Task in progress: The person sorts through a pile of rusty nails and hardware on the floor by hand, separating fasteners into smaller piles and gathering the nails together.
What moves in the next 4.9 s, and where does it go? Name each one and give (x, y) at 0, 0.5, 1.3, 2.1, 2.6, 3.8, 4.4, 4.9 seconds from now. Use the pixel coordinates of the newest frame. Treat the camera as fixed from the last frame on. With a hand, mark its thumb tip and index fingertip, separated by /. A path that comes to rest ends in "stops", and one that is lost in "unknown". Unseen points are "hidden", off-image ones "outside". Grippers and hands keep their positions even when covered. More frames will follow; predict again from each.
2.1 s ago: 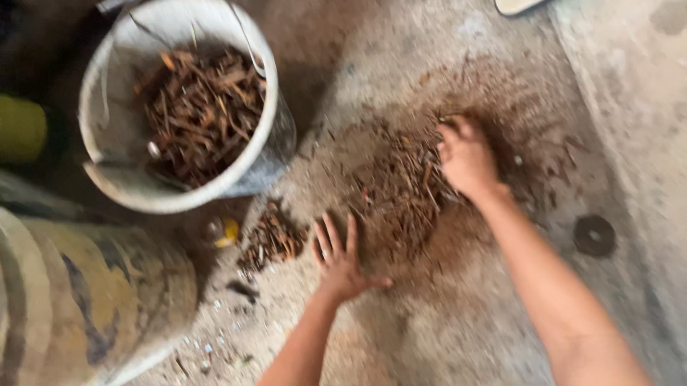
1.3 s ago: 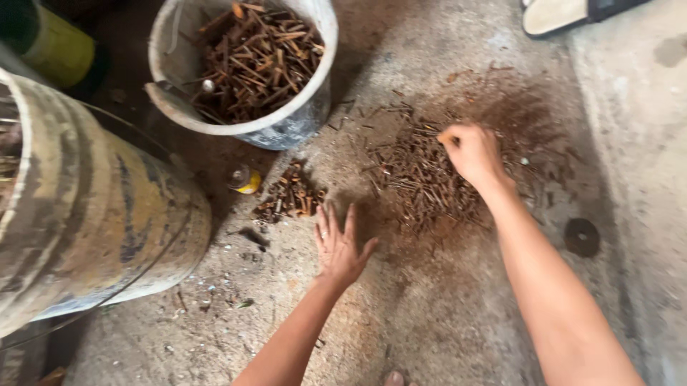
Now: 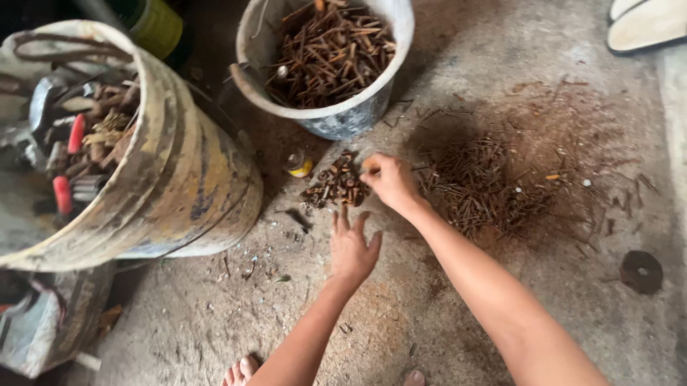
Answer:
short rusty bolt: hidden hidden hidden hidden hidden (477, 178) (502, 178) (405, 215)
left hand: (379, 234)/(366, 211) (422, 248)/(409, 217) (424, 271)/(416, 220) (419, 269)/(416, 221) (421, 270)/(413, 221) (409, 241)/(405, 214) (413, 238)/(412, 213) (403, 215)/(410, 210)
right hand: (363, 177)/(363, 166) (525, 183)/(525, 177) (546, 180)/(546, 169) (502, 154)/(506, 150) (441, 170)/(442, 167) (480, 177)/(477, 173) (512, 177)/(512, 171) (453, 221)/(450, 215)

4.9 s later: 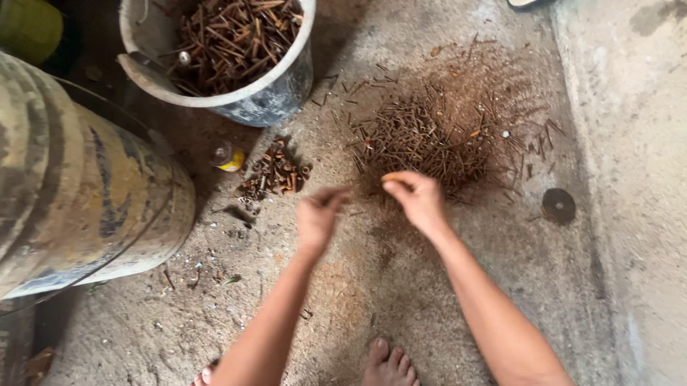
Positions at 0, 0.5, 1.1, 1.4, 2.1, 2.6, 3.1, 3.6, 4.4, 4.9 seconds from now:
pile of rusty nails: (413, 142) (413, 142) (413, 142) (413, 142) (413, 142) (413, 142) (413, 142) (413, 142) (434, 145) (425, 146)
short rusty bolt: (348, 194) (294, 181) stops
long rusty nail: hidden hidden hidden (465, 169) (475, 168) (477, 162) hidden hidden hidden hidden
left hand: (343, 194)/(350, 188) (296, 196)/(290, 183) (335, 211)/(335, 197) (347, 216)/(345, 204) (370, 141)/(367, 133) (368, 130)/(364, 129) (235, 233)/(233, 234) (280, 222)/(265, 199) (430, 176)/(430, 135) (432, 176)/(443, 144)
right hand: (393, 191)/(390, 186) (468, 181)/(467, 171) (471, 168)/(474, 158) (469, 169)/(474, 162) (488, 159)/(491, 157) (480, 155)/(488, 141) (332, 14)/outside (455, 161)/(455, 157) (468, 203)/(505, 181) (461, 226)/(513, 195)

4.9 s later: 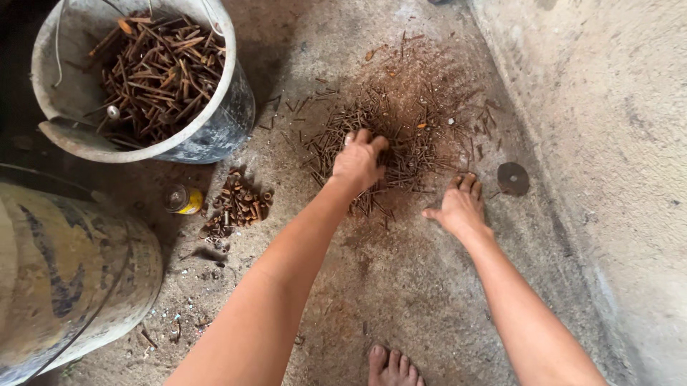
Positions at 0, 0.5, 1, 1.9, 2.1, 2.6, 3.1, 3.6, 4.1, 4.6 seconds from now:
left hand: (383, 175)/(385, 142) (427, 137)/(430, 120) (423, 129)/(423, 123) (290, 184)/(292, 178) (253, 206)/(260, 196) (372, 177)/(377, 167) (402, 167)/(404, 160) (307, 186)/(312, 171) (356, 164)/(358, 157) (361, 148)/(360, 138)
right hand: (422, 214)/(461, 173) (420, 212)/(455, 189) (420, 213)/(454, 188) (423, 214)/(448, 190) (423, 214)/(448, 189) (426, 215)/(452, 190) (424, 217)/(448, 202) (422, 214)/(446, 190) (421, 215)/(447, 195) (424, 215)/(451, 187)

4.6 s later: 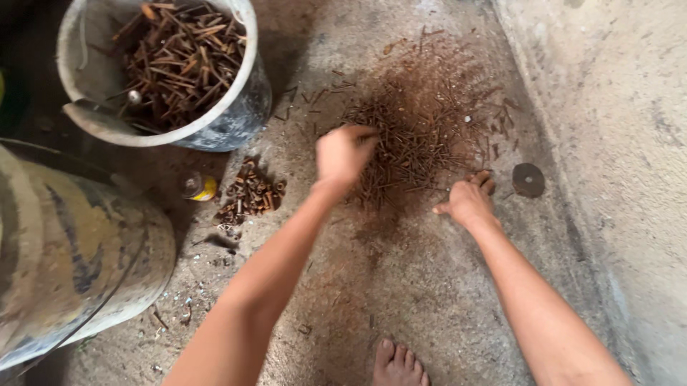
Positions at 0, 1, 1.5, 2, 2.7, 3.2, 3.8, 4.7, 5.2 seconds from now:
left hand: (374, 140)/(373, 130) (364, 148)/(368, 140) (370, 151)/(371, 146) (427, 131)/(433, 128) (425, 150)/(424, 145) (398, 147)/(394, 140) (286, 198)/(293, 175) (470, 180)/(459, 145) (340, 141)/(349, 115)
right hand: (435, 212)/(463, 185) (433, 214)/(458, 196) (432, 210)/(455, 190) (434, 211)/(457, 201) (433, 211)/(456, 206) (433, 212)/(454, 192) (432, 209)/(457, 191) (439, 203)/(456, 171) (434, 209)/(458, 198)

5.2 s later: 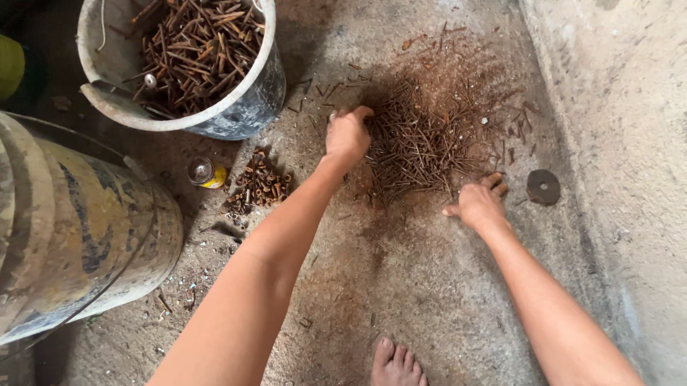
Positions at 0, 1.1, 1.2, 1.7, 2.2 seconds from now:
left hand: (355, 135)/(365, 109) (384, 177)/(385, 174) (385, 175)/(385, 169) (274, 177)/(268, 170) (339, 136)/(330, 111)
right hand: (445, 211)/(470, 202) (446, 216)/(473, 198) (446, 216)/(473, 199) (443, 215)/(471, 186) (449, 218)/(478, 195)

